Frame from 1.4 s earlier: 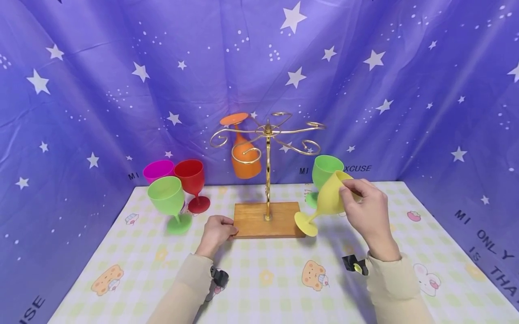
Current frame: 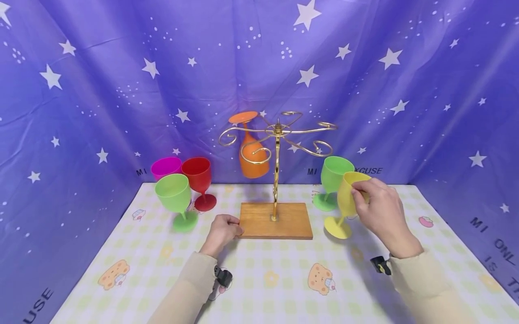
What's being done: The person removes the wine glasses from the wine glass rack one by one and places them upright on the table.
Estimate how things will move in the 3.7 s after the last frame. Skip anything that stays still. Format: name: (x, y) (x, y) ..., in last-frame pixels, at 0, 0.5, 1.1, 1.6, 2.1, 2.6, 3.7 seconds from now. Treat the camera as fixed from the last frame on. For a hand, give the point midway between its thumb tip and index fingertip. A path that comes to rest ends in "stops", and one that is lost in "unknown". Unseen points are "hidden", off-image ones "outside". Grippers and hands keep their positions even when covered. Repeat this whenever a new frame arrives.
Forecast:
yellow plastic wine glass: (349, 201) (359, 193) (364, 187) (365, 184) (362, 183) stops
right hand: (361, 190) (371, 184) (374, 178) (374, 174) (372, 173) stops

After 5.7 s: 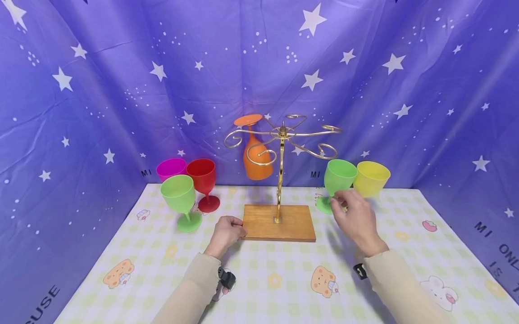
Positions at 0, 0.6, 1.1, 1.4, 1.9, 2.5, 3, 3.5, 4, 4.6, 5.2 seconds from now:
left hand: (250, 230) (250, 229) (250, 230) (250, 230) (250, 230) (251, 229) (251, 227) (250, 220) (246, 194) (239, 167) (235, 132)
right hand: (342, 199) (334, 206) (327, 212) (325, 215) (323, 221) (319, 229) stops

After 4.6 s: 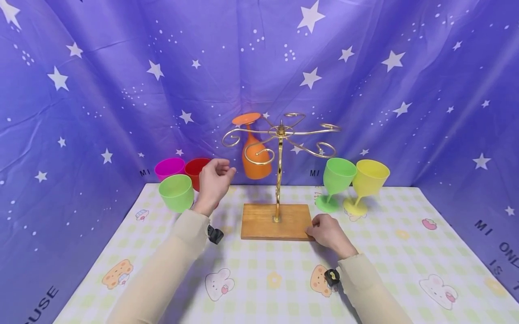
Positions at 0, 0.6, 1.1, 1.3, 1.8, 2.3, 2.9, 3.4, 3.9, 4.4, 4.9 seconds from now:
orange plastic wine glass: (255, 150) (255, 150) (255, 150) (255, 150) (257, 152) (248, 154) (243, 155) (241, 150) (247, 148) (249, 151) (247, 155)
left hand: (238, 166) (233, 131) (237, 125) (238, 125) (241, 125) (241, 124) (241, 119) (245, 114) (246, 112) (247, 112) (242, 114)

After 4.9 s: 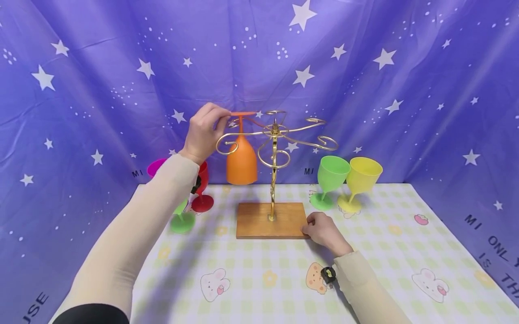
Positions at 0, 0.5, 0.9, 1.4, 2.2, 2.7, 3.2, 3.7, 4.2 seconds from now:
orange plastic wine glass: (242, 154) (244, 157) (242, 159) (238, 163) (227, 170) (222, 179) (230, 202) (239, 216) (248, 221)
left hand: (236, 113) (235, 116) (232, 119) (226, 123) (210, 131) (202, 141) (209, 165) (214, 183) (218, 193)

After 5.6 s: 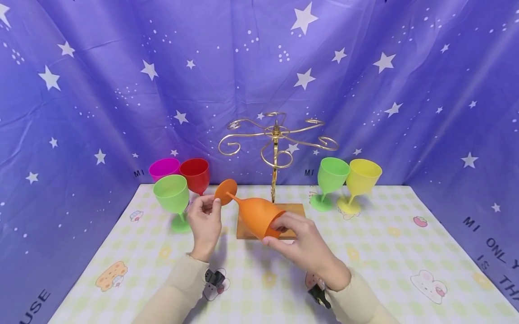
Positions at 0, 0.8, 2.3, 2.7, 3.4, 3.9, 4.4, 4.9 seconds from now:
orange plastic wine glass: (255, 214) (260, 209) (279, 203) (287, 203) (298, 199) (306, 198) (311, 197) (315, 195)
left hand: (222, 200) (226, 204) (236, 209) (240, 211) (244, 223) (244, 227) stops
right hand: (274, 239) (277, 236) (303, 213) (309, 210) (316, 205) (322, 202) (327, 199) (331, 196)

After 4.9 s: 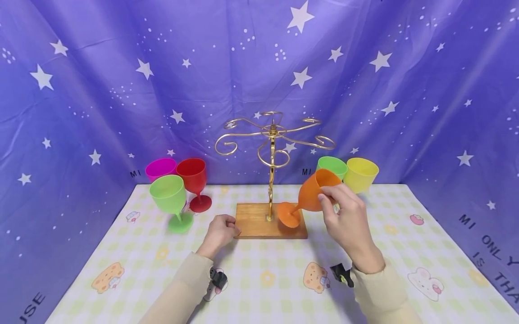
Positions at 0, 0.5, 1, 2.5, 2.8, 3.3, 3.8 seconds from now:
orange plastic wine glass: (312, 194) (319, 195) (327, 196) (348, 199) (348, 200) (348, 200) hidden
right hand: (328, 195) (333, 191) (338, 190) (356, 192) stops

